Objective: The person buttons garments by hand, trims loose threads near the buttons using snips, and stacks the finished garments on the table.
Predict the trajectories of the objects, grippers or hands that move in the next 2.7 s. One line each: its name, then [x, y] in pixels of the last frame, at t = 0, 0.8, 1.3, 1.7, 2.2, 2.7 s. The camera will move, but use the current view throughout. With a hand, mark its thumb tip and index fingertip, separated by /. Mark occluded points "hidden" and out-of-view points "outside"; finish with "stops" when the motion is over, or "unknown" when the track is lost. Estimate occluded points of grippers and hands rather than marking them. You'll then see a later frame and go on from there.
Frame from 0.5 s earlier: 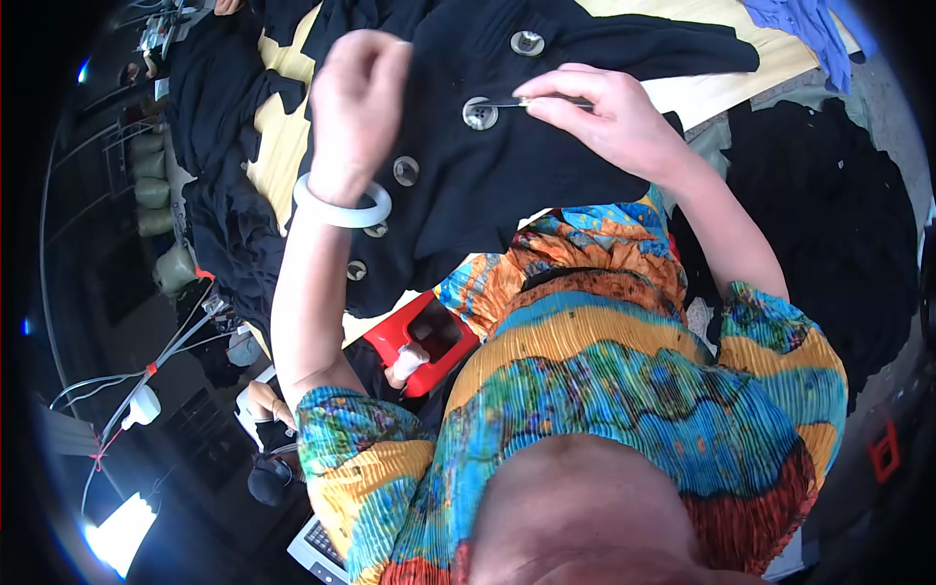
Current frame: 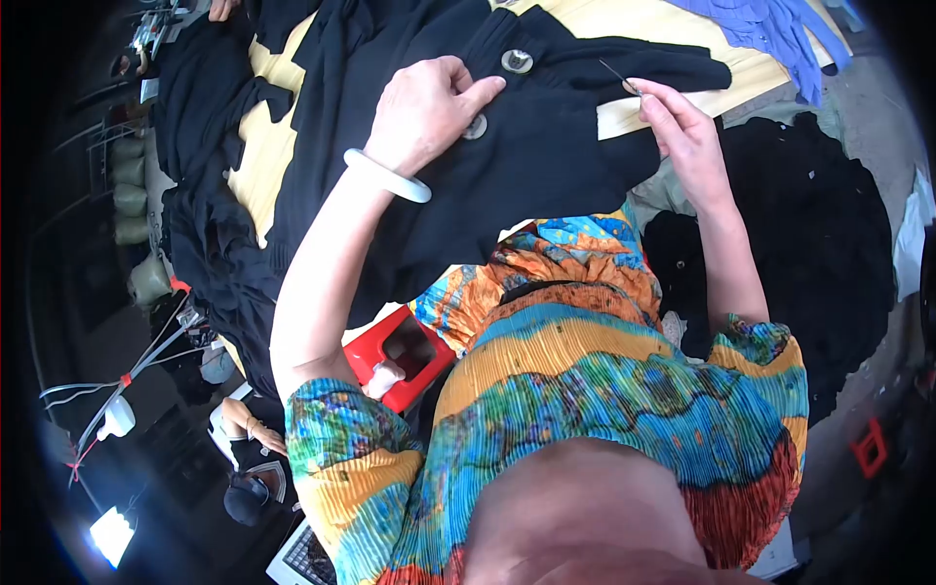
black garment with large buttons: [475, 168] [471, 152] [475, 150] [468, 156] [470, 162] [448, 172]
small thread snips: [629, 85] [800, 36] [807, 14] hidden hidden hidden
left hand: [497, 85]/[457, 95] [503, 40]/[467, 50] [501, 38]/[471, 56] [515, 51]/[481, 65] [515, 39]/[503, 40] [527, 42]/[511, 31]
right hand: [648, 98]/[632, 79] [807, 48]/[816, 46] [803, 18]/[818, 23] [639, 46]/[629, 25] [566, 100]/[559, 83] [558, 80]/[542, 64]

